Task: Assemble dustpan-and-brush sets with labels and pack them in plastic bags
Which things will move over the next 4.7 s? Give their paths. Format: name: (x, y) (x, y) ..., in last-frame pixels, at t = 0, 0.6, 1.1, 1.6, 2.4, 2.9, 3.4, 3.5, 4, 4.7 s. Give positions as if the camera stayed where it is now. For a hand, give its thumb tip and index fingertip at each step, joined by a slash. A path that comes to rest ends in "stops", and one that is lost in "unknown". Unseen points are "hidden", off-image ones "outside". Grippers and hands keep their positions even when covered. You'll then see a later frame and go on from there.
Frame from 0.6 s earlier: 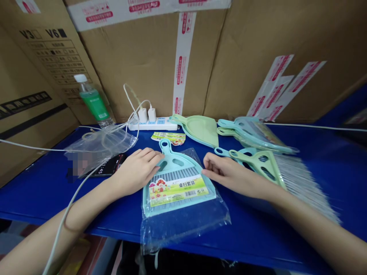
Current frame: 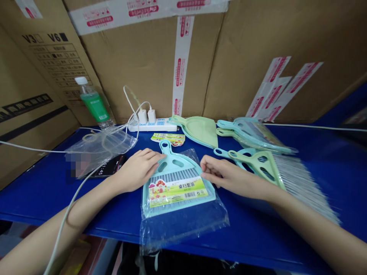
bagged blue dustpan-and-brush set: (177, 186) (177, 187) (174, 186) (175, 186) (182, 187) (185, 181) (186, 179) stops
left hand: (160, 164)/(166, 159) (160, 161)/(166, 154) (159, 157)/(167, 152) (164, 168)/(168, 162) (163, 169)/(164, 167) (162, 162)/(166, 159) (159, 164)/(167, 162) (159, 165)/(166, 163) (165, 179)/(173, 178) (153, 222)/(165, 216)
right hand: (199, 173)/(206, 175) (199, 175)/(206, 176) (199, 178)/(206, 178) (199, 180)/(207, 178) (210, 186)/(217, 182) (211, 179)/(219, 178) (211, 177)/(220, 176) (211, 178)/(220, 177) (214, 192)/(221, 185) (211, 197)/(219, 202)

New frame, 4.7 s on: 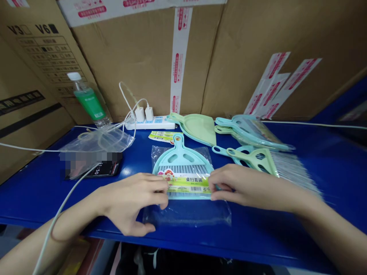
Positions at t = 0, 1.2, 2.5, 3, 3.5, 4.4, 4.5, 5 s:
left hand: (150, 223)/(162, 216) (168, 218)/(179, 194) (144, 227)/(171, 211) (163, 201)/(158, 211) (165, 194)/(159, 204) (165, 192)/(159, 200) (165, 190)/(159, 199) (164, 179)/(161, 182)
right hand: (209, 195)/(217, 200) (210, 200)/(202, 203) (207, 195)/(189, 203) (206, 196)/(190, 203) (208, 221)/(190, 203) (205, 194)/(212, 203) (205, 193)/(213, 203) (202, 190)/(205, 198)

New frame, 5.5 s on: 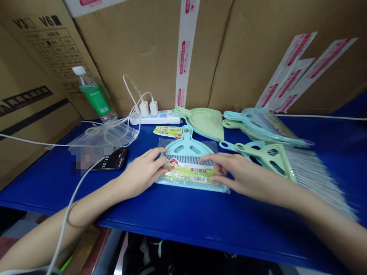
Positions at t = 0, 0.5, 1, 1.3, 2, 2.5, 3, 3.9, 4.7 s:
left hand: (166, 168)/(165, 169) (165, 171)/(164, 176) (164, 168)/(173, 167) (171, 177)/(186, 178) (165, 174)/(180, 175) (150, 168)/(166, 176) (155, 166)/(156, 175) (161, 169)/(155, 173) (154, 172)/(152, 170)
right hand: (208, 175)/(197, 164) (209, 177)/(195, 165) (212, 175)/(195, 169) (214, 175)/(196, 168) (214, 181)/(199, 186) (231, 178)/(216, 188) (222, 173)/(223, 185) (210, 175)/(219, 177) (221, 180)/(217, 177)

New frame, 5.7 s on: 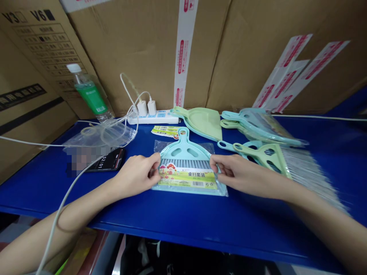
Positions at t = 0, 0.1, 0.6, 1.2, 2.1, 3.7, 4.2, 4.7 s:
bagged blue dustpan-and-brush set: (186, 169) (186, 169) (186, 169) (186, 169) (188, 158) hidden hidden (264, 118)
left hand: (154, 173)/(152, 172) (155, 172)/(153, 173) (158, 163)/(155, 167) (155, 157)/(159, 156) (165, 173)/(169, 181) (165, 176)/(174, 185) (165, 176)/(173, 185) (166, 179)/(173, 186)
right hand: (218, 175)/(218, 175) (216, 174)/(219, 176) (210, 162)/(216, 166) (210, 157)/(202, 144) (208, 144)/(198, 139) unknown

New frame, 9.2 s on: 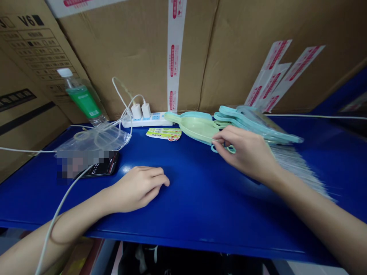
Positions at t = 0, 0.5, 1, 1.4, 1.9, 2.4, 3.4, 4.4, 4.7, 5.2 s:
green dustpan: (199, 128) (190, 133) (177, 150) (176, 152) (176, 154) stops
left hand: (160, 182)/(167, 188) (161, 182)/(168, 189) (161, 181)/(170, 185) (162, 180)/(172, 179) (163, 180)/(173, 179) (164, 181)/(171, 180) stops
right hand: (214, 140)/(211, 146) (209, 149)/(207, 156) (200, 167)/(200, 174) (197, 172)/(200, 180) (197, 176)/(202, 184) (196, 176)/(202, 179) (199, 170)/(201, 176) stops

